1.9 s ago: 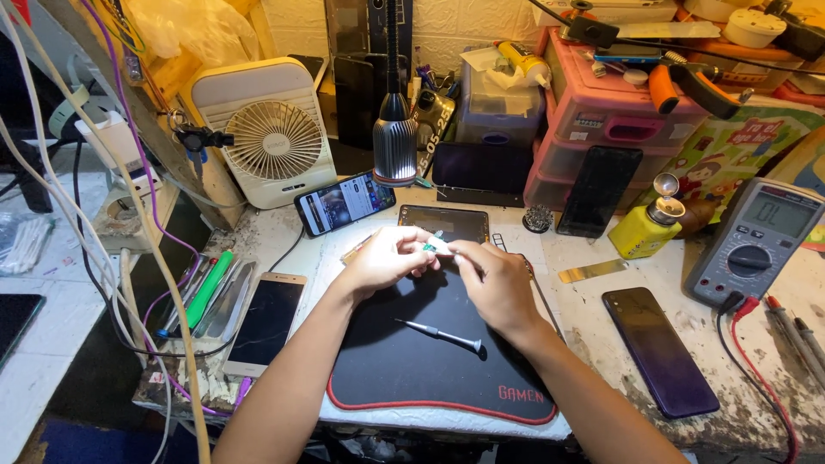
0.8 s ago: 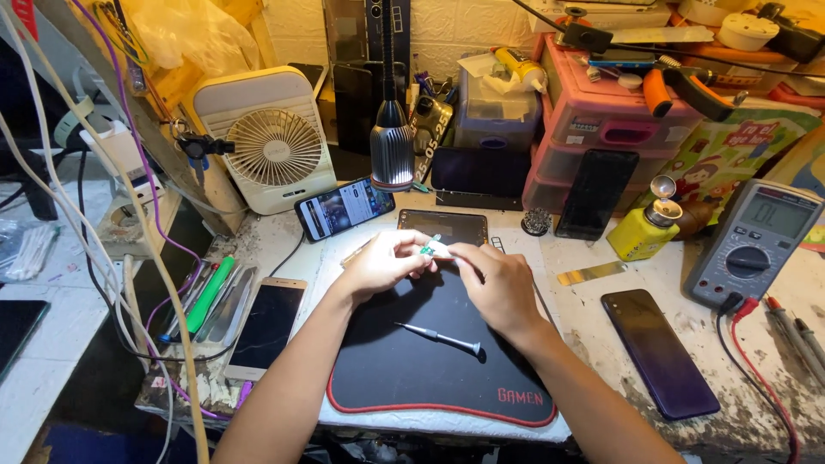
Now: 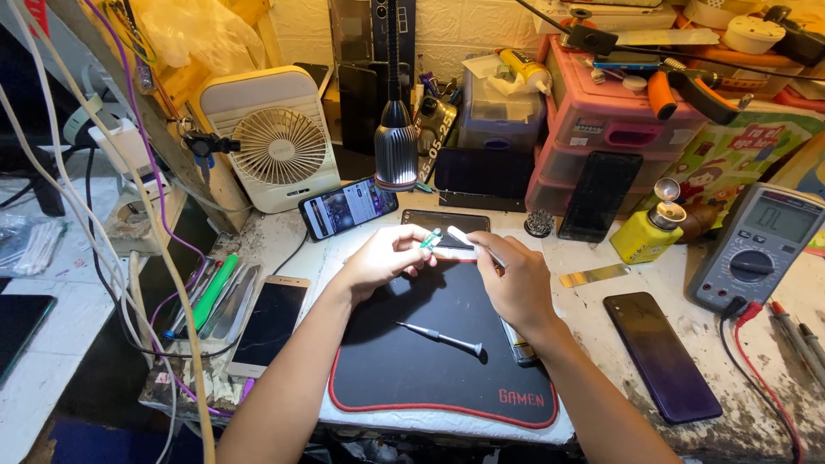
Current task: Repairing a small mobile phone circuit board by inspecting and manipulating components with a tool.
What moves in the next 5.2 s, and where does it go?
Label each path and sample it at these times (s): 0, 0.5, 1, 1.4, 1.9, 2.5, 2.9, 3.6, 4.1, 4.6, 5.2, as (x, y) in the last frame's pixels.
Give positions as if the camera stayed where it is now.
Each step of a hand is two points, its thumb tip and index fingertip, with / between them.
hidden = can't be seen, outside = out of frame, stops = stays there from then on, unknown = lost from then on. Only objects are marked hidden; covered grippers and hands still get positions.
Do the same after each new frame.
small green circuit board: (431, 240) (432, 239) (440, 245) (430, 235) (431, 237) (432, 237) (443, 251) (436, 244) (437, 250) (440, 255) (434, 246)
small white cleaning brush: (469, 242) (458, 246) (446, 257) (468, 233) (456, 244) (476, 236) (469, 247) (460, 252) stops
right hand: (482, 249)/(469, 236) (474, 255)/(460, 242) (457, 266)/(444, 255) (483, 243)/(468, 234) (470, 252)/(458, 240) (481, 249)/(474, 227) (464, 257)/(461, 254) (466, 250)/(462, 247) (466, 258)/(471, 256) stops

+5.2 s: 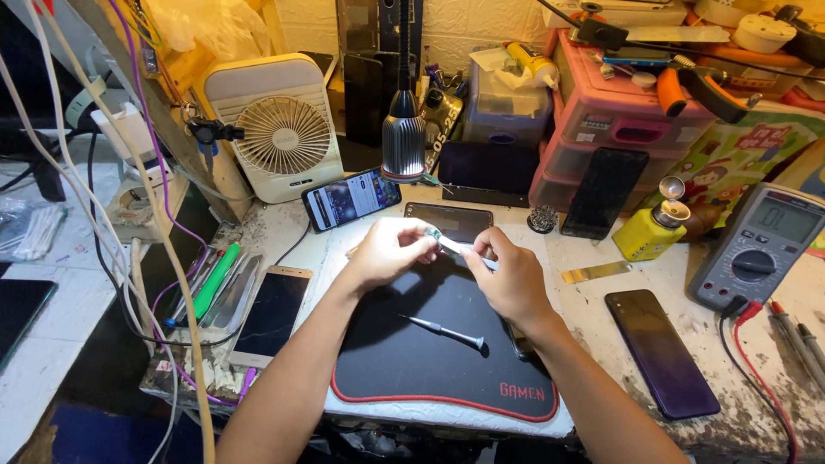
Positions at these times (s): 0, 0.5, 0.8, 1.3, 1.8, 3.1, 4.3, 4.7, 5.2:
small green circuit board: (438, 240) (441, 243) (442, 245) (449, 256) (453, 241) (461, 231) stops
small white cleaning brush: (463, 250) (462, 250) (462, 249) (461, 252) (473, 229) (488, 219) (463, 246) (457, 249) (454, 249)
left hand: (431, 243)/(440, 242) (439, 244)/(445, 242) (439, 244)/(445, 245) (448, 259)/(451, 264) (444, 243)/(453, 234) (435, 235)/(444, 220) stops
right hand: (470, 254)/(477, 255) (469, 253)/(475, 255) (468, 250)/(473, 254) (465, 250)/(470, 253) (477, 235)/(471, 247) (503, 227)/(486, 234) (465, 248)/(467, 252) (459, 254)/(462, 256) (457, 253)/(461, 257)

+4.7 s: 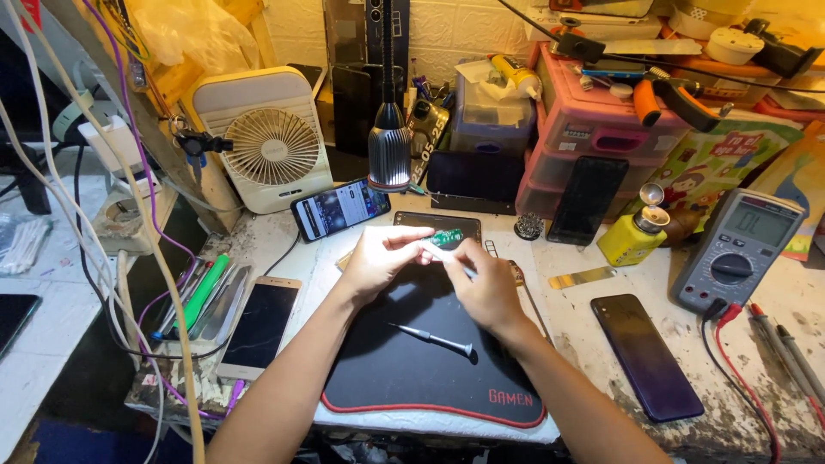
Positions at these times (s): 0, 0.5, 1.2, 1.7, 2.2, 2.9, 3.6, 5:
small green circuit board: (445, 238) (444, 241) (447, 245) (428, 227) (432, 231) (427, 229) (418, 219) (426, 229)
small white cleaning brush: (446, 256) (443, 257) (482, 233) (491, 210) (674, 216) (577, 191) (434, 217) (446, 225)
left hand: (423, 246)/(431, 226) (424, 248)/(433, 230) (428, 250)/(436, 237) (417, 235)/(418, 225) (418, 236)/(424, 222) (408, 232)/(416, 220) (407, 226)/(409, 211) (411, 233)/(417, 221)
right hand: (448, 262)/(451, 264) (446, 261)/(450, 265) (470, 245)/(466, 236) (503, 234)/(506, 204) (716, 248)/(673, 211) (600, 219)/(575, 194) (462, 243)/(437, 219) (466, 245)/(449, 221)

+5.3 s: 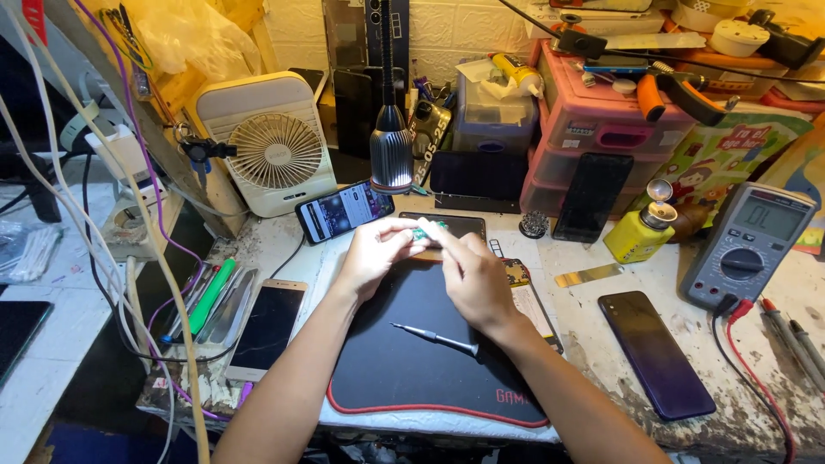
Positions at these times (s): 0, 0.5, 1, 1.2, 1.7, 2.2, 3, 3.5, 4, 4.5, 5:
small green circuit board: (427, 233) (425, 251) (433, 234) (432, 242) (435, 239) (432, 240) (433, 237) (431, 235) (430, 234) (432, 241) (435, 242)
small white cleaning brush: (432, 232) (441, 241) (443, 244) (444, 239) (443, 247) (447, 237) (461, 232) (457, 234) (455, 236) stops
left hand: (415, 230)/(423, 218) (429, 235)/(428, 225) (426, 240)/(430, 226) (429, 244)/(434, 229) (427, 245)/(433, 233) (429, 244)/(434, 231) (427, 241)/(432, 230) (425, 240)/(431, 228) (427, 244)/(429, 227) (429, 248)/(431, 233) (430, 250)/(434, 235)
right hand: (449, 252)/(434, 228) (437, 256)/(441, 221) (452, 246)/(454, 264) (455, 240)/(457, 261) (452, 249)/(453, 274) (459, 238)/(460, 262) (475, 232)/(467, 257) (471, 236)/(464, 259) stops

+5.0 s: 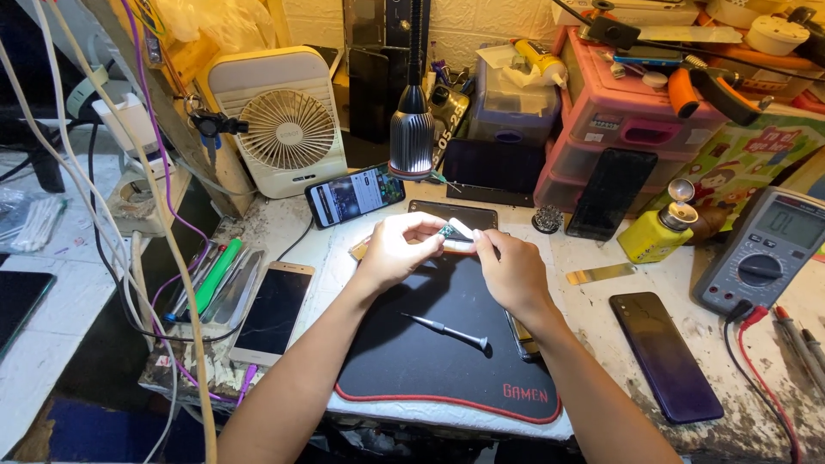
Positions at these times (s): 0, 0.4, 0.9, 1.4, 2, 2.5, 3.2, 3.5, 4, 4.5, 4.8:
small white cleaning brush: (465, 231) (461, 235) (464, 231) (468, 224) (468, 223) (493, 213) (486, 227) (484, 226) (452, 240) (462, 234) (479, 220)
right hand: (481, 233)/(475, 254) (474, 237)/(467, 259) (478, 233)/(475, 256) (481, 226)/(478, 249) (482, 229)/(477, 249) (510, 221)/(485, 240) (473, 239)/(464, 245) (482, 233)/(475, 246) (459, 243)/(468, 265) (473, 233)/(473, 263) (492, 222)/(482, 247)

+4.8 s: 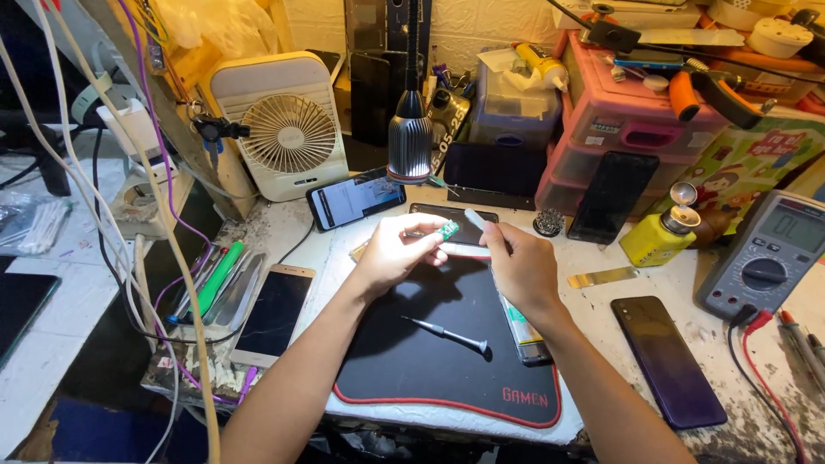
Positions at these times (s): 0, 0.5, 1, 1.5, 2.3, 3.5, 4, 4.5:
small white cleaning brush: (478, 223) (472, 228) (466, 228) (460, 225) (445, 240) (466, 223) (450, 237) (474, 213)
right hand: (492, 225)/(482, 250) (485, 231)/(463, 259) (481, 229)/(460, 256) (469, 229)/(471, 253) (454, 243)/(457, 268) (479, 227)/(467, 254) (457, 242)/(468, 268) (488, 217)/(477, 251)

